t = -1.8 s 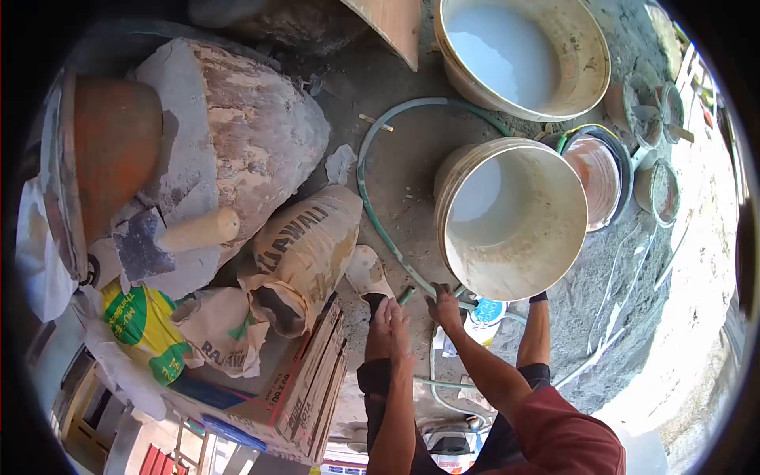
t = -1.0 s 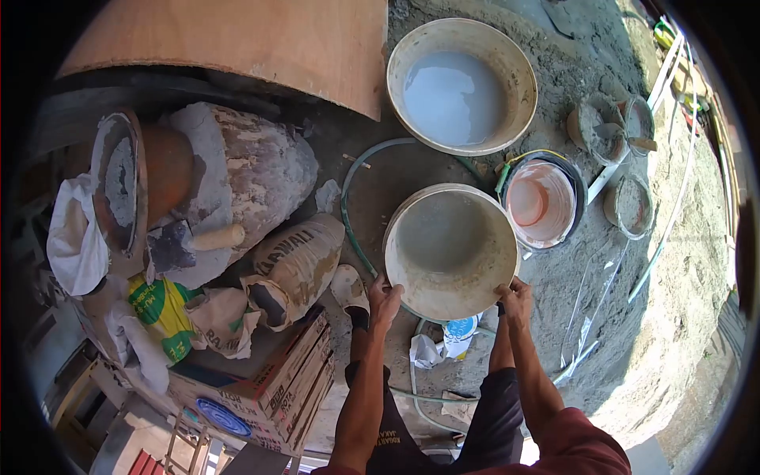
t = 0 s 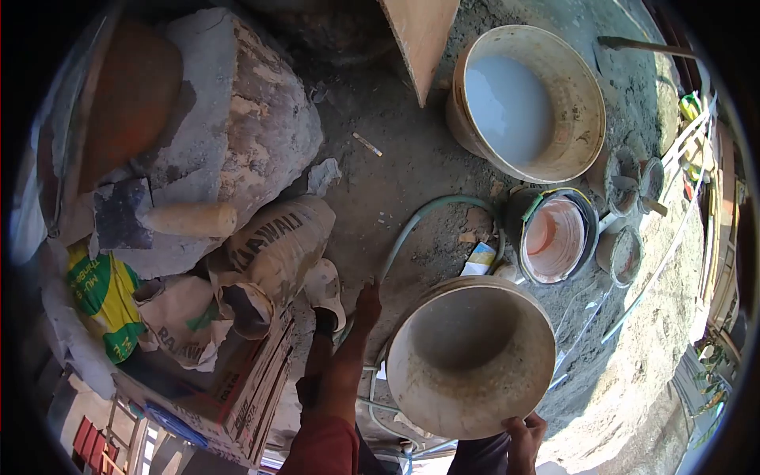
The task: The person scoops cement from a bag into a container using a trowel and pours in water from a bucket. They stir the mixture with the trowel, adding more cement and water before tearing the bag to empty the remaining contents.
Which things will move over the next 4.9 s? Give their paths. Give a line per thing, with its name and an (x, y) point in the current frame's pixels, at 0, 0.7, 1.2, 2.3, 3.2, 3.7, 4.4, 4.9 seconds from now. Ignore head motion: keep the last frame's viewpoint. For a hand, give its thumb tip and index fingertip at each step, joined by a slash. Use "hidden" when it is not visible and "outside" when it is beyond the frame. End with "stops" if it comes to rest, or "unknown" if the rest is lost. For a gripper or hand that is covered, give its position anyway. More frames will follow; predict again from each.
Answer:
cream plastic bucket with a little murky water: (470, 356) (399, 209) (453, 218) (441, 229) stops
green garden hose: (389, 261) (382, 372) (287, 438) stops
brown paper cement bag: (267, 264) (267, 264) (257, 276) (277, 265) (272, 287) (274, 278) (272, 281) (266, 298)
left hand: (373, 292)/(376, 272) (379, 364)/(371, 361) (232, 340)/(250, 333) (289, 336)/(296, 339) (303, 365)/(310, 370) (316, 361)/(320, 364) (225, 311)/(203, 306) (192, 328)/(183, 323)
right hand: (513, 418)/(509, 410) (463, 275)/(458, 271) (497, 266)/(503, 245) (303, 295)/(301, 285) (188, 291)/(200, 274) (218, 306)/(188, 288) (260, 286)/(241, 267) (270, 278)/(253, 260)

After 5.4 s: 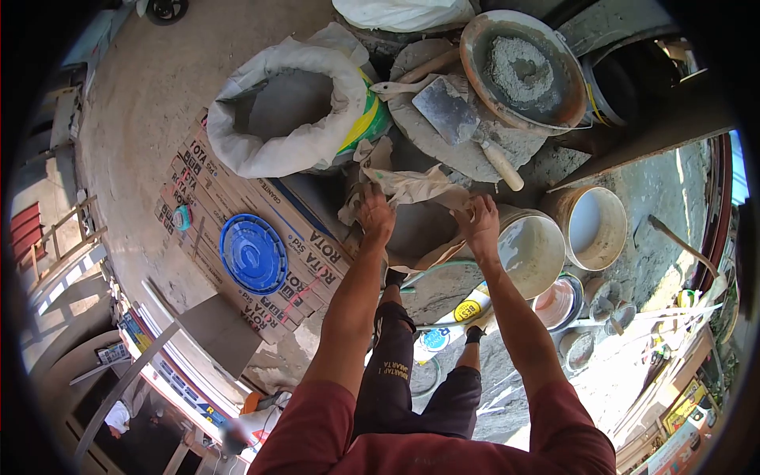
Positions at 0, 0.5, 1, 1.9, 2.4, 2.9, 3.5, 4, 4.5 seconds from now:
torn strip of brown bag paper: hidden hidden (468, 207) (487, 292) (494, 315) (413, 359) (616, 348) (631, 369) (631, 369)
left hand: (392, 198)/(378, 184) (371, 190)/(372, 187) (363, 170)/(363, 169) (451, 284)/(444, 294) (436, 318)/(424, 321) (306, 424)/(311, 429) (530, 425)/(510, 419) (451, 413)/(453, 411) (514, 372)/(518, 320)
right hand: (458, 214)/(464, 195) (410, 184)/(421, 179) (490, 231)/(495, 233) (485, 367)/(477, 376) (488, 394)/(475, 404) (444, 439)/(435, 450) (648, 408)/(646, 409) (602, 377)/(603, 371) (581, 344)/(574, 325)

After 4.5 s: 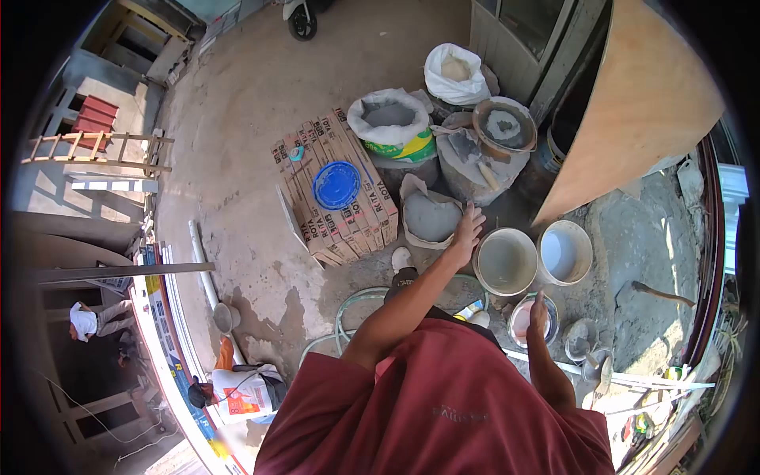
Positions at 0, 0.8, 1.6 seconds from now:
left hand: (470, 201)/(478, 208) (333, 155)/(340, 159) (397, 418)/(392, 420)
right hand: (536, 281)/(535, 286) (487, 212)/(497, 215) (483, 179)/(491, 169)

